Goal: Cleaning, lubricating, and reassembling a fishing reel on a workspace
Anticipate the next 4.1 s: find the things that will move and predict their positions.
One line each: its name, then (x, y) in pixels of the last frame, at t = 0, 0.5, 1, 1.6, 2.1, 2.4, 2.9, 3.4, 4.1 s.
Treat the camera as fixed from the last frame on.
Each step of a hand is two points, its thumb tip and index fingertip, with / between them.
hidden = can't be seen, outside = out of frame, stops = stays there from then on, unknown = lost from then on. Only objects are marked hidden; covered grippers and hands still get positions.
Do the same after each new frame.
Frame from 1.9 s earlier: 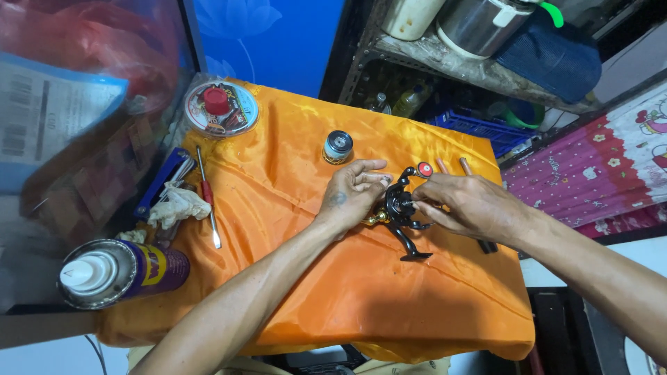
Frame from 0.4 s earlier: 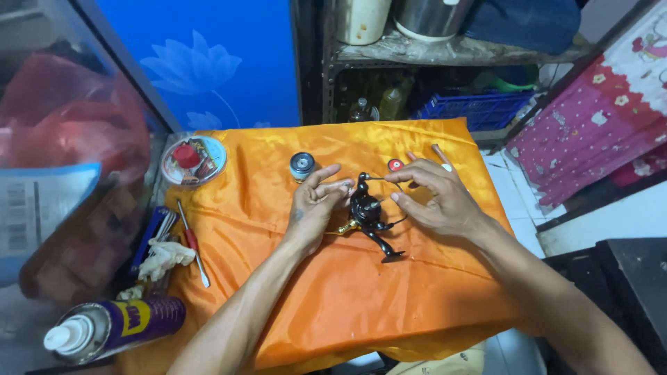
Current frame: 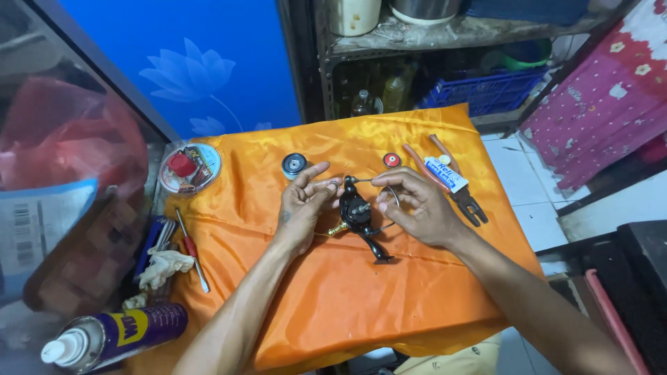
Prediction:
black spinning fishing reel: (355, 211) (355, 213) (355, 211) (351, 228) (355, 227) stops
right hand: (381, 205)/(376, 183) (384, 210)/(380, 178) (389, 205)/(381, 177) (403, 209)/(383, 183) (376, 218)/(374, 209) (372, 221)/(378, 216) (367, 192)/(368, 185) (350, 187)/(348, 176) (345, 189)/(342, 177)

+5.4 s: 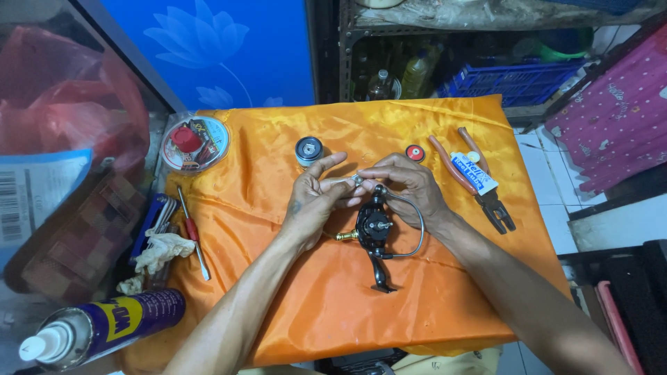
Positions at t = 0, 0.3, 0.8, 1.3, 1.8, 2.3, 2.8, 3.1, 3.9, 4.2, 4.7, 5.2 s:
tiny dark ring bearing: (357, 178) (359, 180) (358, 179) (359, 180) (360, 181) (360, 182) (361, 181) hidden hidden hidden (403, 186) (403, 186)
left hand: (350, 185)/(343, 155) (351, 185)/(344, 155) (351, 185)/(344, 154) (350, 185)/(342, 154) (353, 186)/(345, 155) (352, 188)/(345, 157) (354, 187)/(348, 160) (355, 187)/(353, 167) stops
right hand: (365, 185)/(363, 173) (364, 188)/(363, 175) (363, 188)/(362, 175) (361, 190)/(361, 177) (362, 191)/(361, 180) (365, 189)/(363, 178) (364, 188)/(363, 177) (367, 190)/(369, 179) (392, 194)/(392, 190) (397, 192)/(392, 188) (405, 176)/(401, 160) (386, 225)/(387, 216)

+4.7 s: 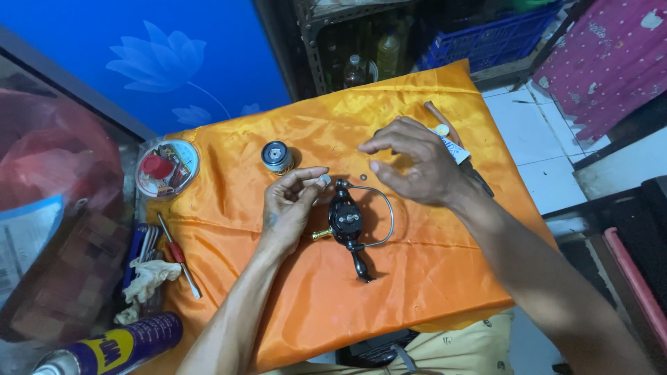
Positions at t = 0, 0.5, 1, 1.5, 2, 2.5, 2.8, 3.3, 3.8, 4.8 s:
right hand: (369, 167)/(362, 152) (355, 219)/(354, 211) (354, 217)/(351, 212) (352, 216)/(351, 212) (356, 218)/(355, 212) (358, 215)/(359, 211) (358, 212)/(361, 210) (361, 209)/(360, 205) (359, 210)/(366, 211) (346, 192)/(341, 190)

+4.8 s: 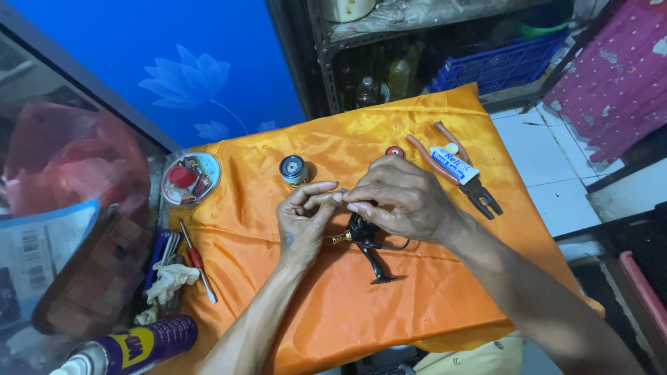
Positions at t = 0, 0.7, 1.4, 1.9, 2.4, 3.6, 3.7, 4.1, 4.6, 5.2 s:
black spinning fishing reel: (363, 226) (368, 223) (369, 223) (371, 220) (354, 225) (333, 227) (334, 227) (338, 228) (340, 229) (351, 236)
small silver line roller: (340, 196) (345, 201) (349, 198) (354, 200) hidden (389, 192) (389, 193) (388, 193) hidden hidden
left hand: (339, 197)/(333, 185) (347, 203)/(346, 190) (345, 204)/(345, 189) (349, 205)/(340, 174) (332, 200)/(333, 177) (316, 190)/(317, 174) (316, 190)/(318, 174) (317, 190)/(316, 174) (318, 191)/(318, 170) (321, 208)/(309, 182)
right hand: (358, 200)/(352, 199) (352, 202)/(346, 193) (351, 206)/(343, 196) (355, 200)/(351, 190) (398, 172)/(390, 161) (401, 191)/(393, 184) (398, 192)/(390, 182) (400, 193)/(391, 179) (385, 190)/(378, 187) (381, 186)/(376, 177)

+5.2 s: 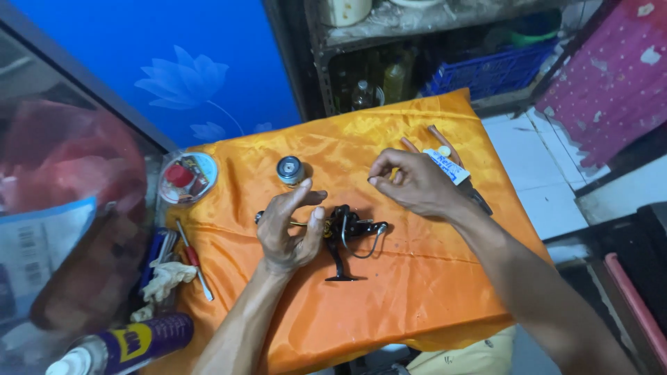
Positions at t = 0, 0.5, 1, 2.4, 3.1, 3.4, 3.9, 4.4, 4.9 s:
tiny dark ring bearing: (370, 180) (338, 208) hidden (240, 335) (290, 296) (314, 284) (241, 271) (261, 290) outside
red-handled screwdriver: (192, 257) (192, 257) (192, 257) (215, 276) (226, 199) (364, 204) (454, 225) (437, 233) (437, 233)
crumpled white tissue: (167, 280) (167, 280) (167, 280) (167, 280) (167, 280) (167, 280) (167, 280) (167, 280) (189, 298)
left hand: (320, 205)/(309, 180) (337, 222)/(333, 211) (341, 232)/(338, 224) (232, 349)/(237, 324) (292, 308)/(278, 289) (318, 295)/(306, 276) (243, 278)/(236, 268) (260, 301)/(254, 285) outside
right hand: (378, 185)/(373, 176) (342, 214)/(339, 204) (352, 221)/(346, 198) (188, 276)/(197, 254) (233, 223)/(222, 204) (347, 249)/(341, 218) (463, 252)/(458, 238) (451, 268)/(452, 232) (205, 301)/(181, 275)

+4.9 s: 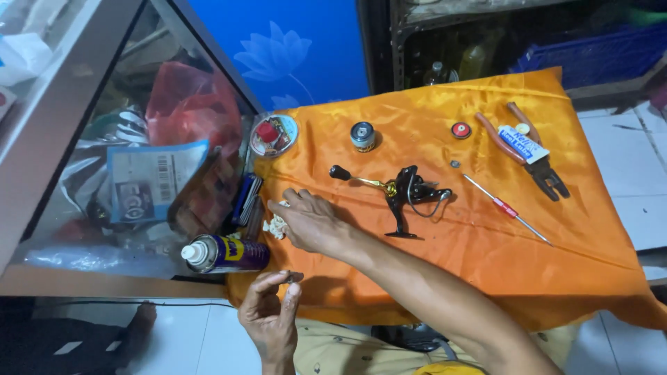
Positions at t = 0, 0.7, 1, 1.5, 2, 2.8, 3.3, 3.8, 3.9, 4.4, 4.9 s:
crumpled white tissue: (276, 224) (425, 232) (506, 250) (530, 212) (513, 225) (504, 216) (490, 217) (489, 217) (482, 216) (468, 226) (472, 232)
left hand: (299, 290)/(285, 278) (427, 244)/(429, 223) (504, 266)/(508, 235) (516, 266)/(497, 204) (512, 232)/(510, 217) (507, 216)/(505, 192) (492, 214)/(488, 197) (496, 228)/(502, 210) (487, 224)/(498, 209) (481, 226)/(494, 234) (474, 230)/(493, 227)
right hand: (289, 228)/(273, 204) (443, 242)/(424, 214) (501, 249)/(490, 233) (529, 216)/(528, 202) (513, 236)/(507, 222) (507, 220)/(504, 198) (507, 222)/(503, 209) (497, 229)/(498, 212) (497, 232)/(489, 212) (490, 240)/(485, 215) (492, 232)/(483, 219)

